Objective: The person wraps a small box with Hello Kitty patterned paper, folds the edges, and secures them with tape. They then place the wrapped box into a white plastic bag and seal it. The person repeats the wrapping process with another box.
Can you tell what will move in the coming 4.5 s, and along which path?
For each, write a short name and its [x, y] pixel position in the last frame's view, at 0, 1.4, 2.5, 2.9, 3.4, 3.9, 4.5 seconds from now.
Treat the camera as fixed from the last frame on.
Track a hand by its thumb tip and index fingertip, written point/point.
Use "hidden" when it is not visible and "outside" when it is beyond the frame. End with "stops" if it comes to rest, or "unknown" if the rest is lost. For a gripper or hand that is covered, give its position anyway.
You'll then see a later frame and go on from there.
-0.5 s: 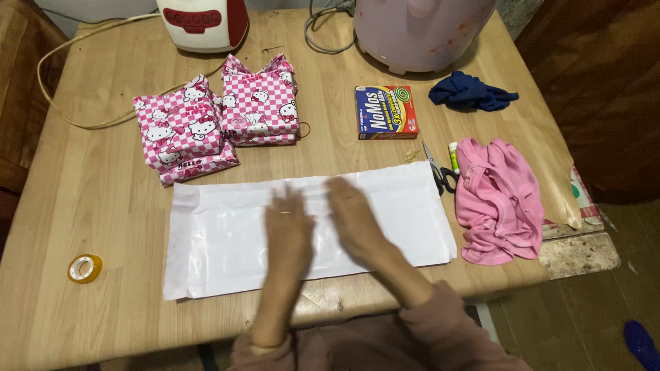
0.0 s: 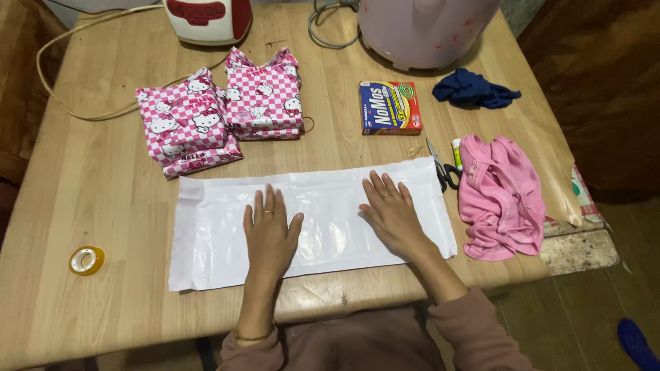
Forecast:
blue and red NoMos box: [390, 108] [390, 108] [390, 108] [388, 103] [360, 110] [312, 204] [312, 209]
left hand: [300, 213]/[279, 188] [373, 285]/[365, 286] [338, 228]/[331, 208] [306, 216]/[304, 205] [301, 217]/[294, 199] [286, 210]/[278, 191] [288, 213]/[272, 190]
right hand: [358, 208]/[365, 183] [344, 251]/[333, 248] [363, 190]/[344, 184] [360, 119]/[393, 93] [356, 130]/[377, 100] [303, 234]/[324, 194] [336, 228]/[340, 195]

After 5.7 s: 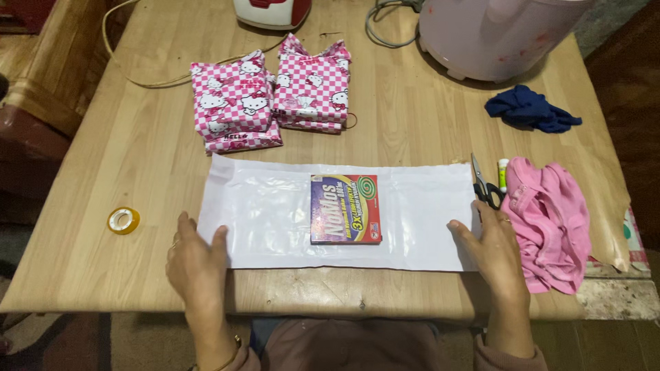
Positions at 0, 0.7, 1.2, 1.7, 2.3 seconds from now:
Hello Kitty wrapping sheet with white back: [340, 215] [340, 214] [295, 204] [301, 204] [334, 205]
left hand: [222, 228]/[180, 213] [261, 215]/[248, 194] [288, 218]/[307, 207] [313, 231]/[309, 229] [311, 211]/[304, 212]
right hand: [453, 224]/[477, 202] [476, 221]/[486, 197] [304, 186]/[301, 161] [367, 158]/[365, 149] [407, 238]/[405, 216]

